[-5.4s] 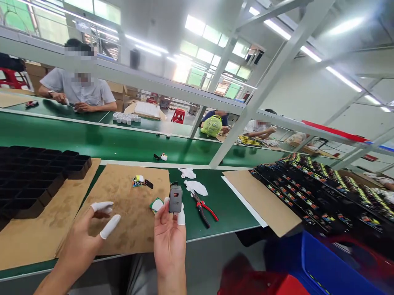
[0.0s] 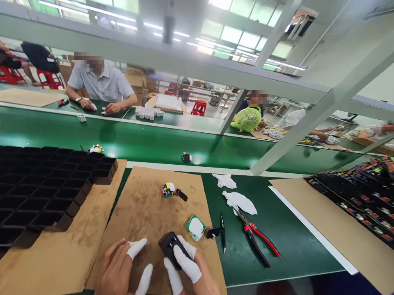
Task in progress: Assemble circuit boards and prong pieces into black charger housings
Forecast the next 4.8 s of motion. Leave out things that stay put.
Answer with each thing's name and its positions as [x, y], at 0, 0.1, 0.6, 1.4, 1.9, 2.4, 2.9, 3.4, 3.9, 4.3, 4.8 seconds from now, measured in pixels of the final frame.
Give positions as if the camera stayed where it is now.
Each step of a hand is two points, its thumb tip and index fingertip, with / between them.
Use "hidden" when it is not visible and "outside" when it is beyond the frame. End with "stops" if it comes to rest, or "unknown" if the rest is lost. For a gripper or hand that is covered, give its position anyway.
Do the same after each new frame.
circuit board with black prong piece: [187, 157] [187, 157] [187, 157] [187, 157] [187, 157] [151, 156] [147, 172] [143, 188] [139, 204] stops
left hand: [134, 265]/[140, 250] [139, 265]/[141, 246] [139, 262]/[143, 247] [138, 255]/[139, 239] [155, 160]/[149, 157] [148, 154]/[144, 150] [146, 149]/[142, 144] [154, 225]/[162, 208] [169, 252]/[169, 237] [163, 241]/[168, 238] [166, 237]/[163, 236]
right hand: [173, 261]/[170, 245] [173, 261]/[164, 244] [170, 263]/[165, 243] [173, 249]/[172, 229] [173, 245]/[170, 233] [172, 245]/[170, 231] [172, 244]/[170, 229] [169, 245]/[171, 227] [169, 250]/[174, 234] [168, 248]/[172, 235] [173, 252]/[166, 234]

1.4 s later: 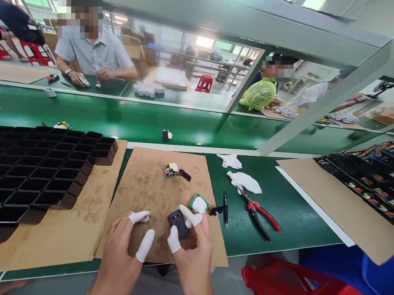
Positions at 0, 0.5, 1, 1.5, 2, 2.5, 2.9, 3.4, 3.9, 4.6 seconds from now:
circuit board with black prong piece: [167, 135] [167, 135] [152, 135] [149, 150] [146, 166] [143, 183] stops
left hand: [144, 230]/[145, 216] [158, 141]/[152, 137] [151, 135]/[147, 130] [149, 129]/[144, 124] [159, 203]/[167, 188] [174, 229]/[174, 215] [168, 220]/[173, 216] [171, 216]/[169, 215] [171, 210]/[173, 204] [169, 200]/[172, 195]
right hand: [179, 225]/[177, 208] [178, 222]/[175, 211] [178, 222]/[175, 209] [177, 221]/[175, 208] [175, 222]/[176, 207] [175, 226]/[179, 213] [173, 225]/[177, 214] [179, 228]/[171, 212] [181, 237]/[171, 221] [178, 231]/[175, 222]

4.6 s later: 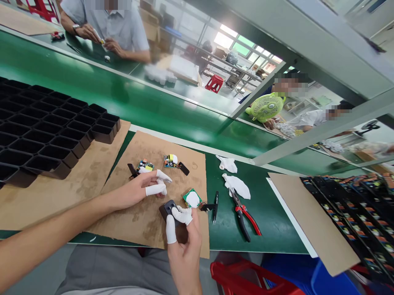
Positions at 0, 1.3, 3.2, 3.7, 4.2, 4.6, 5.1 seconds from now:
assembled black charger: [169, 212] [163, 212] [191, 122] [169, 115] stops
open black charger housing: [51, 167] [51, 167] [51, 167] [51, 167] [51, 167] [38, 188] [111, 208]
right hand: [170, 220]/[169, 210] [167, 224]/[165, 210] [196, 121]/[198, 118] [180, 141]/[182, 133] [174, 166]/[172, 156] [175, 161]/[181, 161] [173, 165]/[175, 161]

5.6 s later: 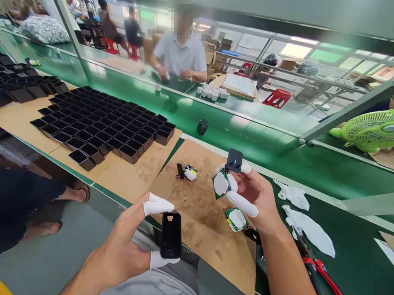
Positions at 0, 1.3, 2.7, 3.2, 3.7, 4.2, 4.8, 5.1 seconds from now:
circuit board with black prong piece: [223, 182] [192, 226] [186, 222] [184, 216] [199, 214] [190, 220] stops
open black charger housing: [171, 235] [183, 205] [173, 206] [171, 205] [171, 205] [171, 207] [167, 206] [167, 206]
left hand: [173, 248]/[170, 210] [179, 227]/[184, 195] [179, 227]/[183, 196] [173, 218]/[184, 196] [177, 218]/[179, 194] [182, 226]/[183, 196] stops
right hand: [222, 194]/[225, 169] [188, 259]/[195, 213] [178, 246]/[181, 211] [171, 237]/[174, 200] [187, 241]/[192, 192] [183, 249]/[186, 200] [179, 249]/[181, 197] [181, 246]/[184, 196]

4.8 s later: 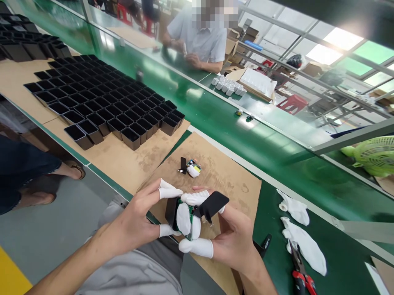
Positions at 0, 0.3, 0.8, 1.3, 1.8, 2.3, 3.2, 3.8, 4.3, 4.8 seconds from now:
circuit board with black prong piece: [187, 220] [190, 219] [190, 222] [187, 221] [185, 220] [203, 228] [185, 222] [184, 221] [182, 219] [186, 211]
left hand: [180, 223]/[186, 195] [179, 222]/[188, 193] [181, 227]/[188, 197] [181, 226]/[188, 196] [178, 220]/[189, 196] [177, 228]/[182, 195] [177, 225]/[186, 196] [174, 220]/[188, 194] [172, 220]/[188, 195] [173, 211]/[183, 192]
right hand: [175, 254]/[187, 198] [178, 252]/[191, 199] [178, 254]/[188, 197] [176, 255]/[187, 197] [172, 248]/[183, 204] [195, 271]/[204, 204] [175, 254]/[187, 203] [171, 247]/[183, 209] [171, 243]/[180, 217] [176, 233]/[185, 209]

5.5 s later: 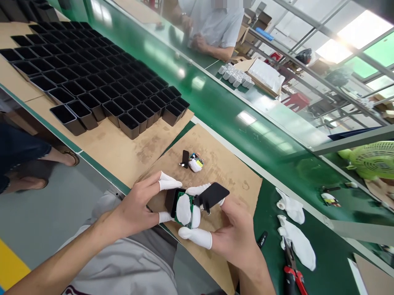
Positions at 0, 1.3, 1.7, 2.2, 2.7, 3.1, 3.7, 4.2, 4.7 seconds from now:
circuit board with black prong piece: [186, 210] [181, 207] [177, 205] [176, 203] [216, 190] [247, 191] [222, 199] [225, 196] [238, 196]
open black charger housing: [173, 202] [172, 203] [173, 204] [172, 202] [210, 186] [228, 181] [206, 189] [212, 188] [206, 184]
left hand: [172, 206]/[185, 187] [167, 208]/[184, 192] [172, 206]/[183, 188] [172, 204]/[182, 185] [204, 190]/[229, 173] [220, 187]/[239, 183] [204, 196]/[228, 182] [206, 193]/[244, 173] [200, 195]/[227, 174]
right hand: [175, 234]/[185, 199] [169, 220]/[179, 209] [176, 206]/[179, 192] [181, 206]/[180, 186] [211, 209]/[228, 176] [231, 209]/[249, 180] [215, 230]/[225, 187] [213, 215]/[222, 179] [225, 225]/[239, 180]

